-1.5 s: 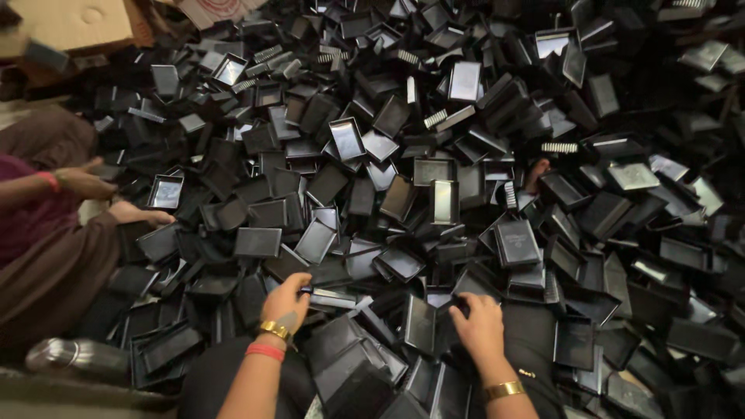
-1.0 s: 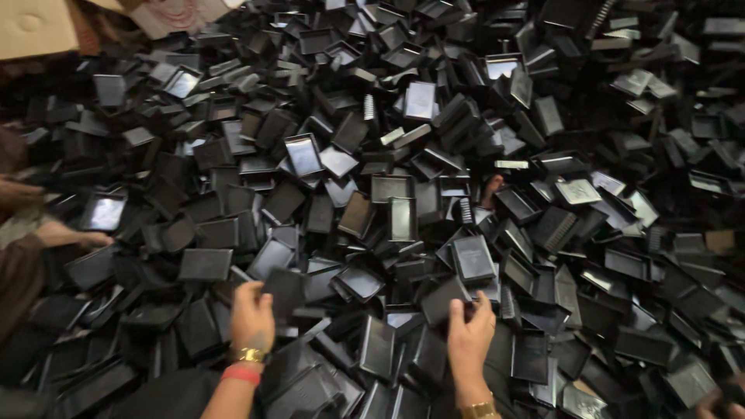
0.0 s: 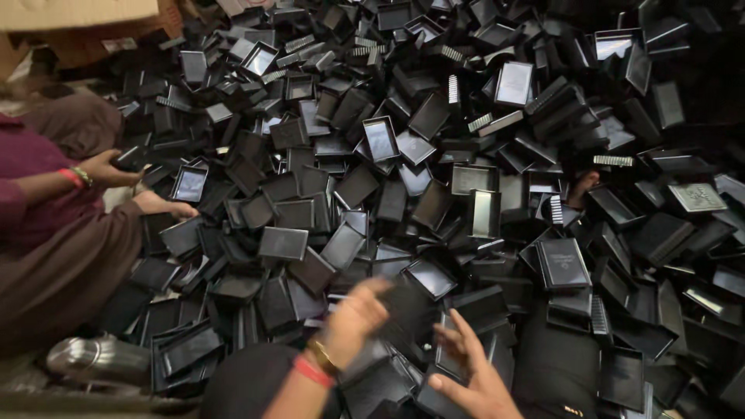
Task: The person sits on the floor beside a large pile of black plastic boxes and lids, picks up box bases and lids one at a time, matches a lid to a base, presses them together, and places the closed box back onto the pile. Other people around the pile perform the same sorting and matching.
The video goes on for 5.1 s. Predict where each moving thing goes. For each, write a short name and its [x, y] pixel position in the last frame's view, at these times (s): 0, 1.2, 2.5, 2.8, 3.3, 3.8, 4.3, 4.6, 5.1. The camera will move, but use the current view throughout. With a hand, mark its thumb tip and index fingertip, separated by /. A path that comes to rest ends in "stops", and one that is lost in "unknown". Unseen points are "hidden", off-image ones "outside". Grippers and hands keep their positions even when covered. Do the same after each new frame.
black plastic box lid: hidden [388, 302] [417, 312] [420, 324] [450, 347] hidden hidden hidden hidden
black plastic box base: hidden [478, 351] [432, 322] [424, 323] [452, 347] hidden hidden hidden hidden
black ribbed box base: hidden hidden hidden hidden hidden [304, 269] [416, 322] [444, 302] [450, 287]
glossy black box lid: [474, 180] [474, 180] [474, 180] [474, 180] [474, 180] [474, 180] [474, 180] [474, 180] [432, 256]
left hand: [382, 305]/[393, 284] [400, 337]/[392, 314] [426, 348]/[397, 288] [417, 337]/[400, 296] [438, 344]/[436, 332] [315, 287]/[314, 268] [405, 323]/[416, 297] [428, 223]/[431, 200] [385, 277]/[384, 271]
right hand: [436, 382]/[453, 318] [476, 373]/[474, 329] [441, 334]/[435, 312] [431, 354]/[434, 315] [517, 312]/[479, 311] [451, 321]/[438, 322] [448, 311]/[427, 305] [470, 312]/[448, 301] [445, 302]/[459, 283]

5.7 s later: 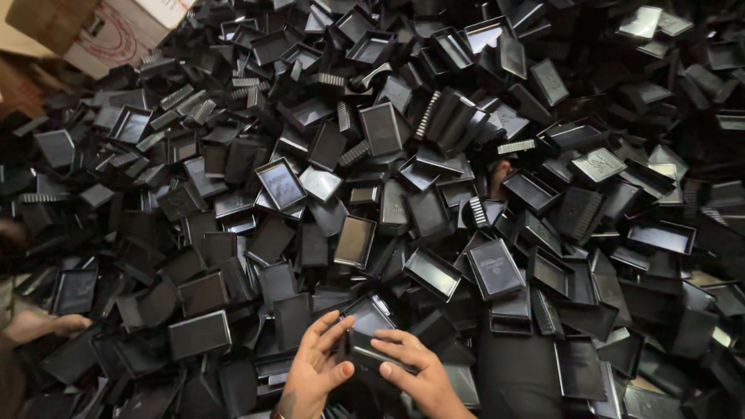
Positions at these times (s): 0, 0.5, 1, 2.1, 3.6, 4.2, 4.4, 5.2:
black ribbed box base: [380, 353] [381, 343] [411, 373] hidden hidden hidden hidden hidden
glossy black box lid: [362, 345] [381, 349] [410, 374] hidden hidden hidden hidden hidden
black plastic box lid: hidden hidden hidden [370, 351] [365, 399] [375, 401] [376, 406] [380, 383]
black ribbed box base: hidden hidden hidden [547, 299] [370, 392] [378, 391] [379, 396] [380, 383]
left hand: [350, 369]/[336, 316] [355, 355]/[349, 334] [399, 407]/[417, 392] [360, 367]/[367, 324] [337, 346]/[345, 347] [312, 358]/[346, 344] [316, 358]/[345, 353] [352, 347]/[353, 338]
right hand: [386, 372]/[376, 348] [397, 361]/[402, 337] [433, 334]/[448, 305] [538, 306]/[560, 312] [380, 412]/[371, 379] outside/[380, 386] outside/[383, 388] [417, 359]/[407, 342]

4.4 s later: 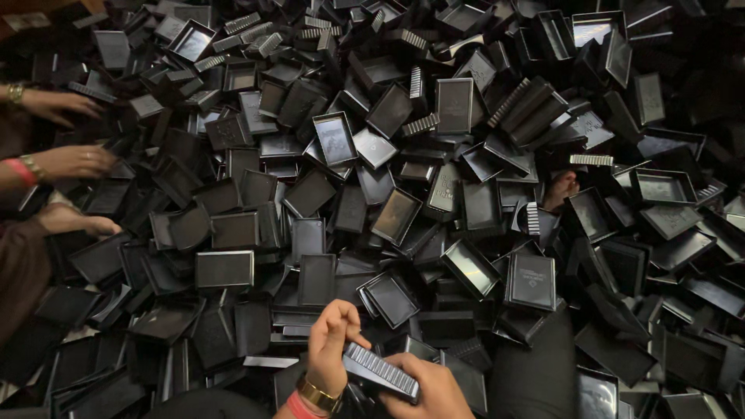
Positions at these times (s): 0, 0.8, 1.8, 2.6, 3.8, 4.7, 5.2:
black plastic box lid: [378, 378] [381, 357] hidden hidden hidden hidden hidden
black plastic box lid: hidden hidden [366, 321] [376, 332] [419, 369] hidden hidden
black ribbed box base: hidden hidden [454, 295] [399, 315] [427, 372] hidden hidden
black ribbed box base: hidden hidden hidden hidden hidden [428, 317] [407, 320]
black plastic box lid: hidden hidden hidden hidden [307, 277] [309, 269] [386, 317]
left hand: [332, 318]/[358, 320] [362, 316]/[363, 307] [367, 335]/[351, 281] [368, 335]/[370, 291] [395, 340]/[399, 311] [315, 289]/[306, 261] [397, 340]/[373, 286]
right hand: [385, 398]/[386, 363] [422, 344]/[415, 325] [473, 324]/[468, 296] [408, 344]/[410, 313] [471, 306]/[435, 306] [456, 305]/[414, 300] [413, 338]/[403, 306]

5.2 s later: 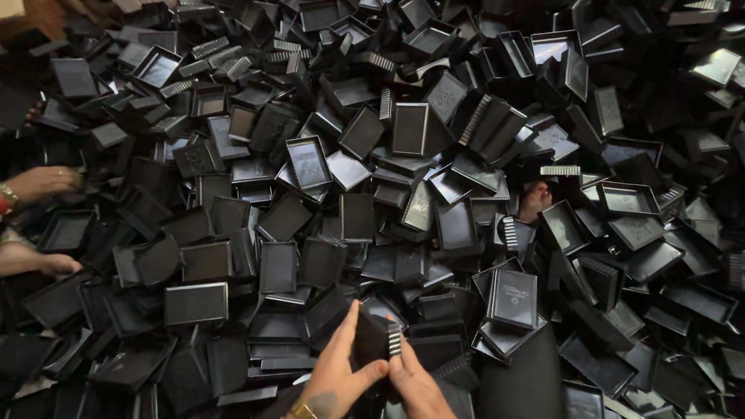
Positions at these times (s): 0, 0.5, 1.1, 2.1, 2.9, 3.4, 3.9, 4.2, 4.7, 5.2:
black ribbed box base: [391, 339] [389, 337] [412, 388] hidden hidden hidden hidden hidden hidden hidden
black plastic box lid: [370, 338] [377, 342] [407, 389] hidden hidden hidden hidden hidden hidden hidden
black ribbed box base: hidden hidden hidden [396, 361] [415, 316] [383, 328] [384, 350] [411, 385] hidden hidden
black plastic box lid: hidden hidden hidden hidden [317, 306] [361, 315] [377, 356] [406, 387] hidden hidden
black plastic box half: hidden hidden hidden hidden hidden hidden hidden hidden [368, 313] [407, 398]
left hand: [383, 360]/[356, 305] [378, 357]/[350, 303] [389, 377]/[393, 343] [354, 314]/[351, 303] [338, 337]/[324, 293] [366, 350]/[344, 291] [384, 359]/[359, 319] [404, 397]/[405, 356] [364, 341]/[348, 296] [289, 301]/[289, 279]
right hand: [398, 356]/[388, 323] [393, 357]/[393, 317] [457, 322]/[417, 322] [408, 359]/[377, 333] [437, 323]/[408, 321] [403, 348]/[393, 325] [383, 379]/[386, 342] [470, 319]/[421, 314] [402, 340]/[393, 321] [423, 389]/[397, 388]

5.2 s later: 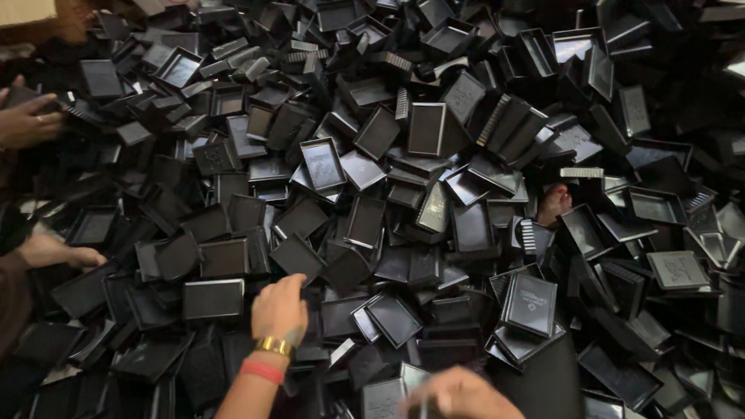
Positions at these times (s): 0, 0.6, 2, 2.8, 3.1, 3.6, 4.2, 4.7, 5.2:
black ribbed box base: hidden hidden [397, 302] [390, 348] [421, 331] [376, 344] [363, 344] hidden hidden
black plastic box lid: hidden hidden [207, 226] [355, 331] [370, 346] [367, 347] [360, 345] hidden hidden
black plastic box half: hidden hidden hidden hidden hidden hidden hidden [391, 317] [410, 352]
left hand: [305, 298]/[305, 276] [288, 291]/[290, 287] [250, 283]/[248, 228] [371, 354]/[352, 310] [362, 349]/[347, 304] [355, 331]/[343, 315] [370, 357]/[369, 321] [368, 335]/[364, 303] [275, 252]/[229, 227]
right hand: [437, 390]/[411, 389] [348, 400]/[346, 375] [418, 340]/[423, 301] [398, 360]/[393, 327] [443, 333]/[414, 318] [375, 394]/[393, 336] [469, 317]/[437, 317] [423, 332]/[427, 322] [427, 344]/[401, 326]

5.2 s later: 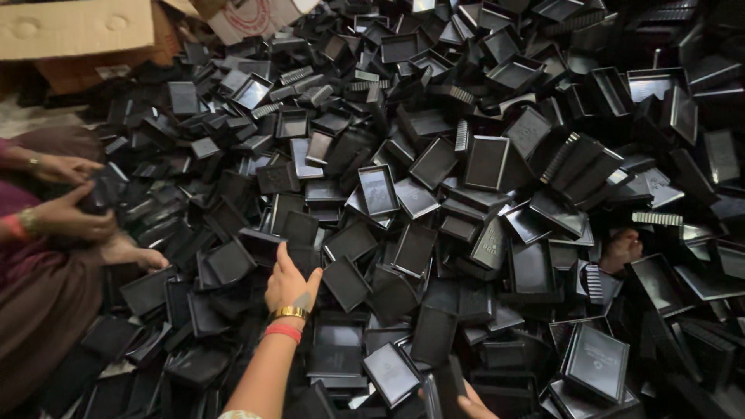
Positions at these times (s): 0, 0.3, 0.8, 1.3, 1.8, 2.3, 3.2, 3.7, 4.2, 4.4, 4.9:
black plastic box half: [446, 390] [426, 401] hidden hidden hidden hidden hidden hidden hidden hidden hidden
black ribbed box base: [300, 258] [307, 262] [380, 367] [420, 372] [454, 372] [457, 368] [438, 373] [440, 388] outside stops
glossy black box lid: hidden hidden hidden [378, 320] [378, 324] [434, 366] [425, 374] [436, 390] outside stops
left hand: [318, 269]/[278, 241] [321, 277]/[284, 243] [380, 363]/[354, 320] [413, 364]/[394, 323] [374, 327]/[348, 287] [421, 379]/[431, 355] [420, 384]/[407, 328] [428, 356]/[407, 326] [286, 301]/[283, 270] [316, 296]/[314, 281] [328, 333]/[299, 302]
right hand: [465, 384]/[437, 360] [440, 398]/[421, 374] [444, 385]/[435, 375] [445, 384]/[438, 360] [458, 381]/[445, 358] [440, 396]/[468, 347] [443, 395]/[444, 356] [456, 400]/[454, 373] [470, 379]/[441, 371] [425, 413]/[428, 370] [450, 397]/[494, 345]

